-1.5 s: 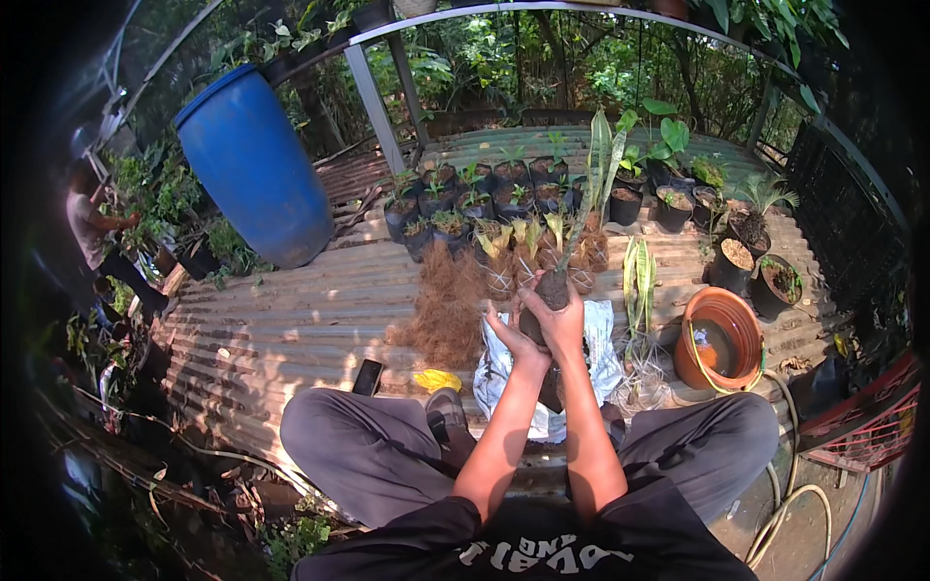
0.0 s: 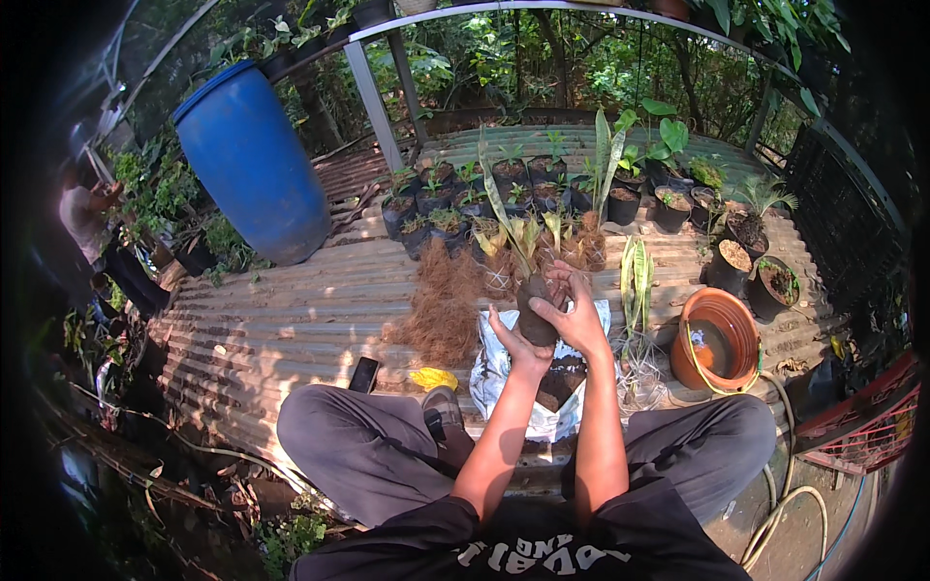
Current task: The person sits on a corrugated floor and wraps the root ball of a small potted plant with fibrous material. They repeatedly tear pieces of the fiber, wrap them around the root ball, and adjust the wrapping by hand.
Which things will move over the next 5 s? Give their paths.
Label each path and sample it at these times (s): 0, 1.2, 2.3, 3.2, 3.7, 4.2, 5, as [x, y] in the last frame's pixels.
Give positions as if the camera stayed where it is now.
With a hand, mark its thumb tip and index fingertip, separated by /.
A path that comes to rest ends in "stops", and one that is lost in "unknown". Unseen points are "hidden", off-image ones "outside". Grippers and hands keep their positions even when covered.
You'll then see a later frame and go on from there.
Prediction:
snake plant with soil root ball: [536, 308] [546, 303] [542, 324] [565, 326] [559, 329] [543, 324] [548, 326]
left hand: [489, 307]/[533, 283] [473, 308]/[527, 287] [497, 308]/[544, 298] [500, 318]/[521, 321] [478, 329]/[501, 328] stops
right hand: [533, 302]/[557, 267] [524, 295]/[538, 284] [537, 297]/[547, 292] [587, 293]/[575, 309] [568, 308]/[569, 313] [548, 311]/[552, 312] [542, 324]/[567, 313]

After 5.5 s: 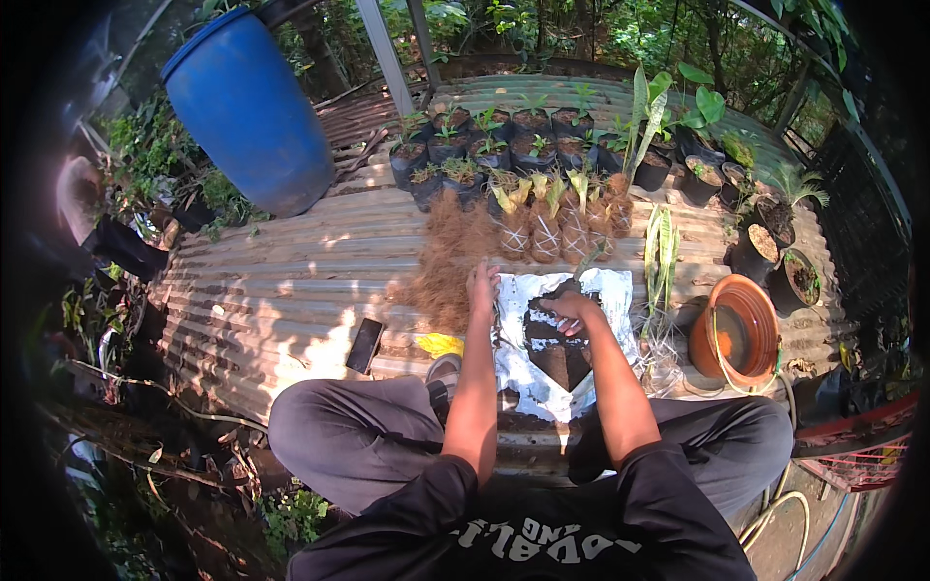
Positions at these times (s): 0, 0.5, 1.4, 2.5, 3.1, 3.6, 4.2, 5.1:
large bundle of brown coconut fiber: [452, 276] [449, 267] [472, 241] [467, 248] [469, 241] [467, 241] [466, 247] [534, 209]
left hand: [484, 258]/[488, 262] [471, 296]/[425, 272] [470, 260]/[460, 252] [448, 242]/[444, 242] [438, 247]/[428, 242] [442, 262]/[431, 245] [430, 237]/[430, 235] [371, 266]/[370, 274]
right hand: [539, 304]/[556, 315] [503, 303]/[516, 300] [495, 243]/[492, 246] [489, 242]/[496, 239] [512, 228]/[520, 236] [505, 220]/[521, 228] [479, 246]/[494, 241] [563, 194]/[554, 199]

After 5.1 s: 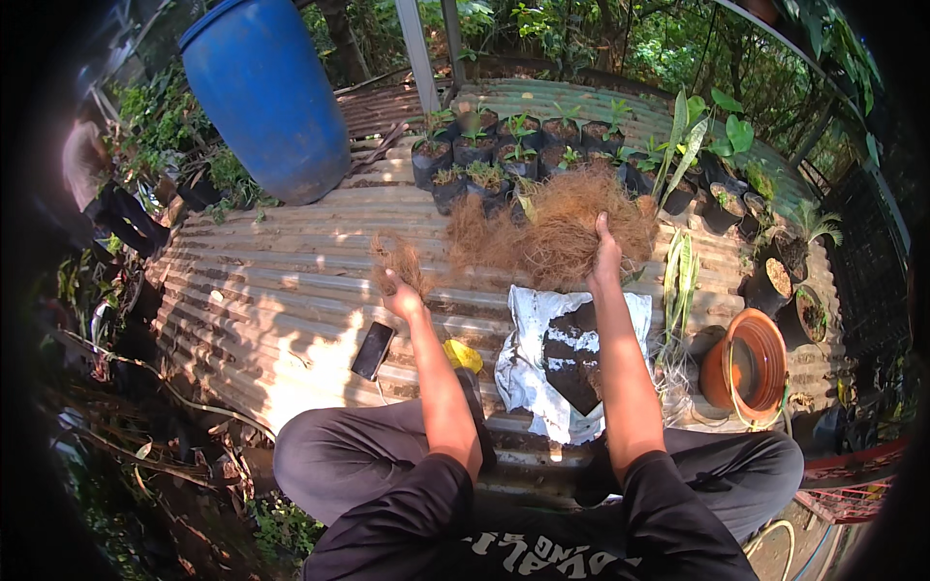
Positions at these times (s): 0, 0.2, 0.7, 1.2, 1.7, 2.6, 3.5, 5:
large bundle of brown coconut fiber: [571, 227] [574, 213] [554, 217] [523, 237] [531, 256] [504, 277] [477, 283] [491, 314]
left hand: [389, 268]/[386, 275] [414, 270]/[411, 277] [443, 243]/[454, 259] [494, 235]/[481, 231] [492, 241]/[481, 225] [466, 251]/[457, 245] [433, 275]/[421, 271] [496, 318]/[483, 302]
right hand: [601, 214]/[588, 217] [617, 194]/[591, 192] [592, 197]/[568, 194] [535, 223]/[546, 227] [549, 237]/[552, 226] [521, 269]/[529, 250] [494, 279]/[501, 273] [502, 294]/[506, 292]

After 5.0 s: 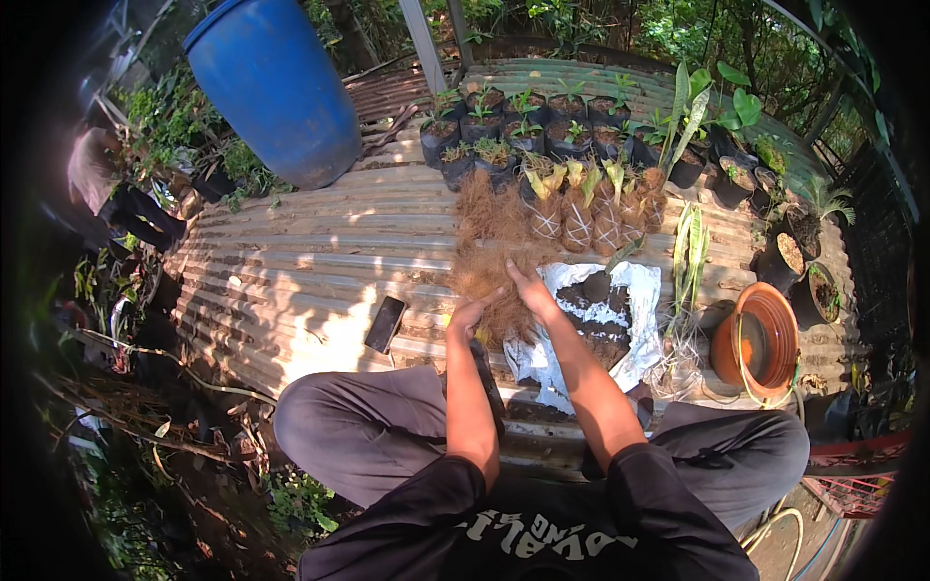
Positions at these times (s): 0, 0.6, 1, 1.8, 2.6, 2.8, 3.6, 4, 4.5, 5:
large bundle of brown coconut fiber: [497, 286] [510, 272] [518, 276] [535, 283] [528, 280] [531, 281] [506, 258] [497, 285] [481, 289] [479, 295]
small clump of brown coconut fiber: [480, 203] [480, 203] [480, 203] [470, 206] [418, 276] stops
left hand: [501, 290]/[490, 275] [467, 263]/[456, 262] [478, 282]/[461, 266] [465, 213]/[450, 212] [404, 266]/[379, 262] [439, 271]/[418, 263] [473, 240]/[486, 245] [483, 274]/[472, 267] [469, 275]/[432, 274] [528, 283]/[488, 266]
right hand: [507, 266]/[513, 265] [526, 270]/[536, 260] unknown

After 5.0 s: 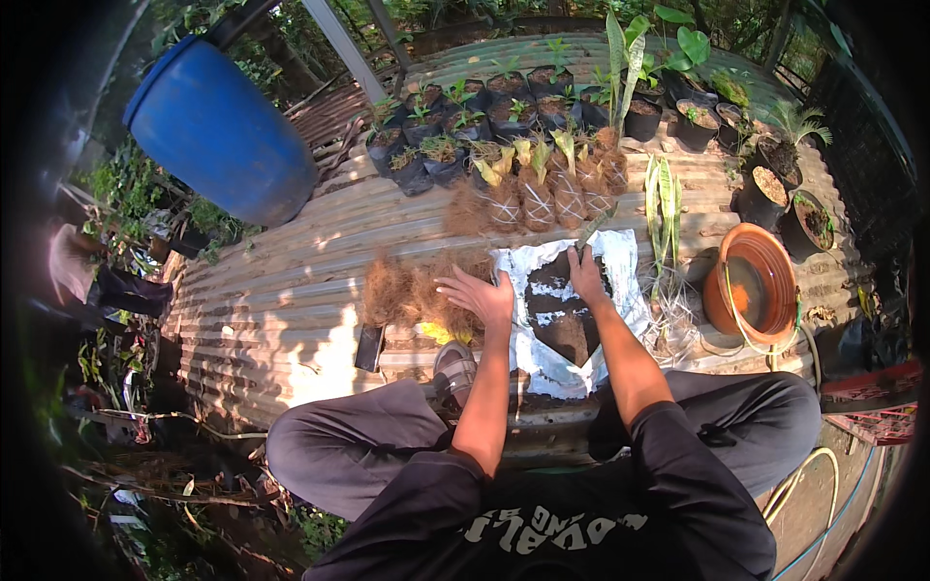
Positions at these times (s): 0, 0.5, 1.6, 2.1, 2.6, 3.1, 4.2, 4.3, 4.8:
snake plant with soil root ball: [568, 264] [569, 264] [514, 293] [522, 284] [517, 282] [521, 280] stops
left hand: [500, 272]/[456, 264] [563, 286]/[529, 250] [482, 272]/[519, 278] [479, 266]/[530, 264] [486, 257]/[521, 257] [510, 258]/[521, 256] [491, 253]/[524, 249] stops
right hand: [569, 250]/[579, 246] [598, 245]/[583, 247] [566, 322]/[591, 297] [566, 338]/[590, 324] [570, 325]/[581, 328] [574, 281]/[578, 295] [581, 301]/[582, 309] [582, 304]/[583, 311] [567, 305]/[582, 302]

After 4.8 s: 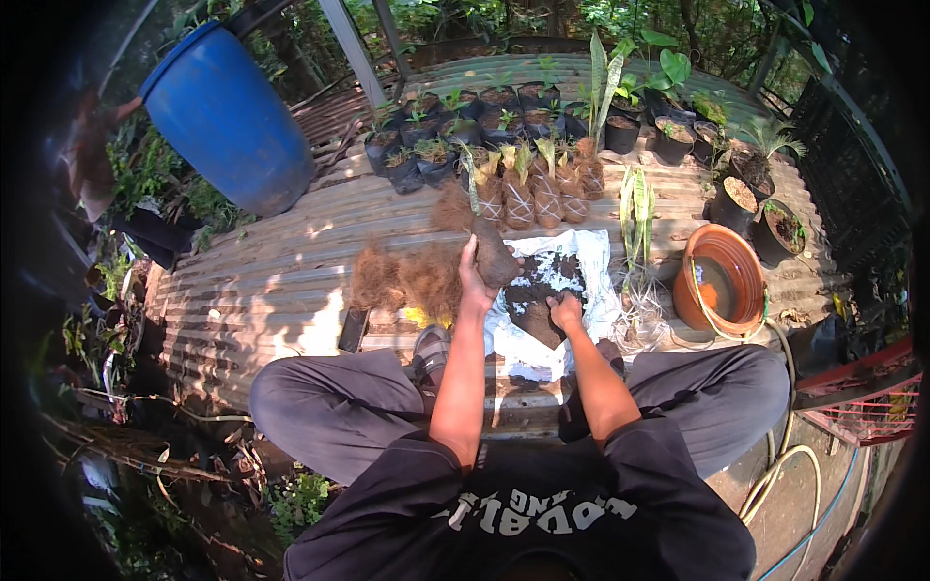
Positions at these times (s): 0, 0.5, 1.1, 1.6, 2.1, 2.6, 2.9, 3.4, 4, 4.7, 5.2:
lump of dark soil: hidden hidden [556, 269] [547, 273] [550, 271] [549, 267] [554, 260] [557, 257] [555, 259] [546, 247] hidden
left hand: [467, 238]/[497, 239] [467, 235]/[496, 234] [469, 236]/[500, 230] [467, 233]/[499, 228] [467, 235]/[499, 229] [467, 234]/[499, 228] [468, 234]/[499, 228] [471, 234]/[501, 229] [474, 234]/[503, 231] [500, 238]/[513, 232] [493, 235]/[510, 234]
right hand: [540, 300]/[555, 298] [545, 299]/[550, 304] [556, 256]/[553, 279] [556, 255]/[541, 264] [556, 258]/[548, 259] [554, 253]/[547, 254] [555, 250]/[545, 248] [551, 252]/[549, 250] [560, 248]/[551, 250] [543, 234]/[541, 231] [509, 253]/[514, 232]

